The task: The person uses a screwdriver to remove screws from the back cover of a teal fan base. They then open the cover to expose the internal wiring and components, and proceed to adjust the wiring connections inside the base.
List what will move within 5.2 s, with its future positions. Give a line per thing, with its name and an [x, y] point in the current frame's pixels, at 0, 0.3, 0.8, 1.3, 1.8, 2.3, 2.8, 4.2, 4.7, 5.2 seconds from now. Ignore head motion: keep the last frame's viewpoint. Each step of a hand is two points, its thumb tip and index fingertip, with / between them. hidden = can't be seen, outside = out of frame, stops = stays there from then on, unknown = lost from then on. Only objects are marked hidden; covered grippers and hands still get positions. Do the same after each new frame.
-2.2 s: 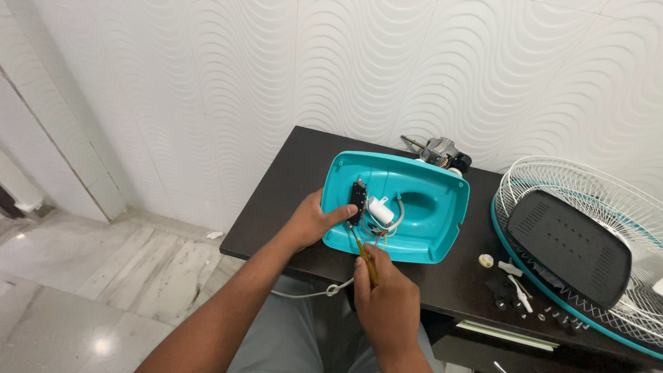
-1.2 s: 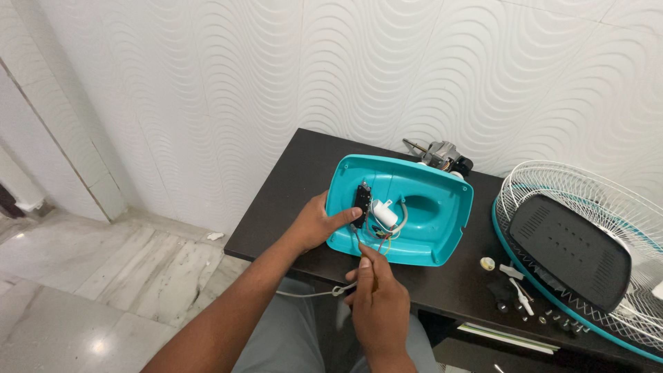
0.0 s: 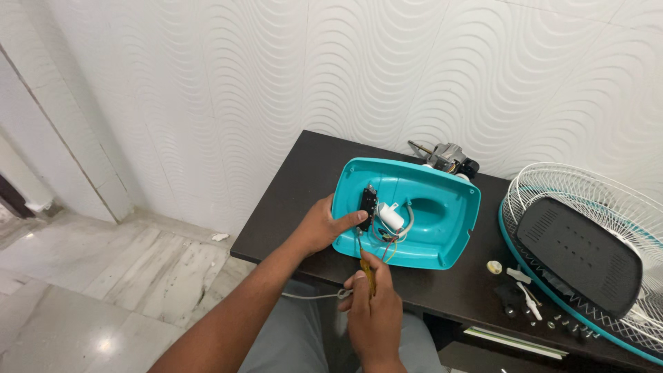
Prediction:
right hand: [362, 273]/[361, 252] [354, 286]/[362, 256] [361, 275]/[363, 254] [358, 278]/[359, 258] [360, 275]/[361, 256] [367, 260]/[344, 261] [361, 272]/[374, 263] [362, 265]/[375, 261] stops

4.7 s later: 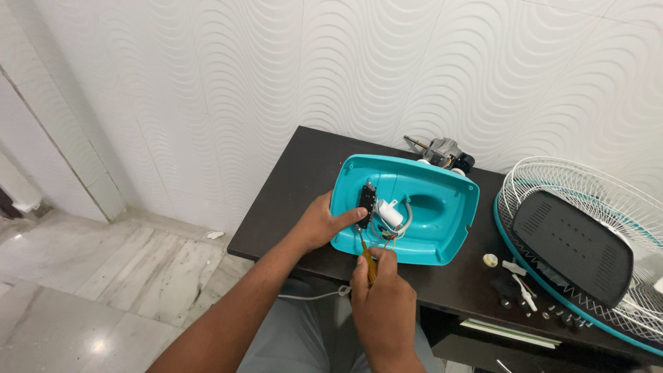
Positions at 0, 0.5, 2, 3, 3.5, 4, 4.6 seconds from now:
yellow-handled screwdriver: [369, 261] [371, 261] [374, 260] [372, 255] [372, 259] [395, 285] [380, 267]
right hand: [361, 260]/[373, 255] [363, 260]/[373, 257] [371, 268]/[378, 243] [361, 251]/[369, 244] [363, 256]/[374, 249] [382, 295]/[392, 263] [369, 266]/[375, 247]

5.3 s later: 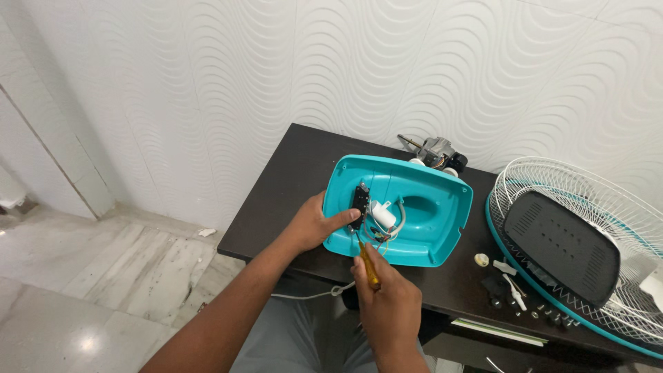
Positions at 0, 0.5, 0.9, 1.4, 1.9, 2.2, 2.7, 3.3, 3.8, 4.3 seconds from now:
right hand: [356, 262]/[368, 243] [355, 261]/[368, 246] [353, 262]/[367, 245] [355, 263]/[359, 243] [359, 252]/[371, 257] [361, 250]/[367, 244] [351, 252]/[361, 253] [355, 255]/[366, 255] [356, 256]/[365, 259] [350, 255]/[361, 256]

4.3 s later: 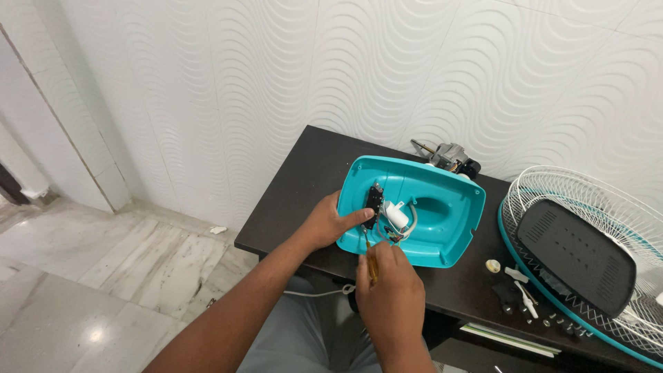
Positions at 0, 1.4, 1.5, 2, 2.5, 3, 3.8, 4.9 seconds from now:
right hand: [362, 255]/[373, 257] [366, 256]/[375, 263] [365, 258]/[371, 255] [363, 259]/[370, 251] [363, 259]/[371, 255] [361, 259]/[368, 260] [357, 267]/[356, 258] [359, 266]/[367, 254]

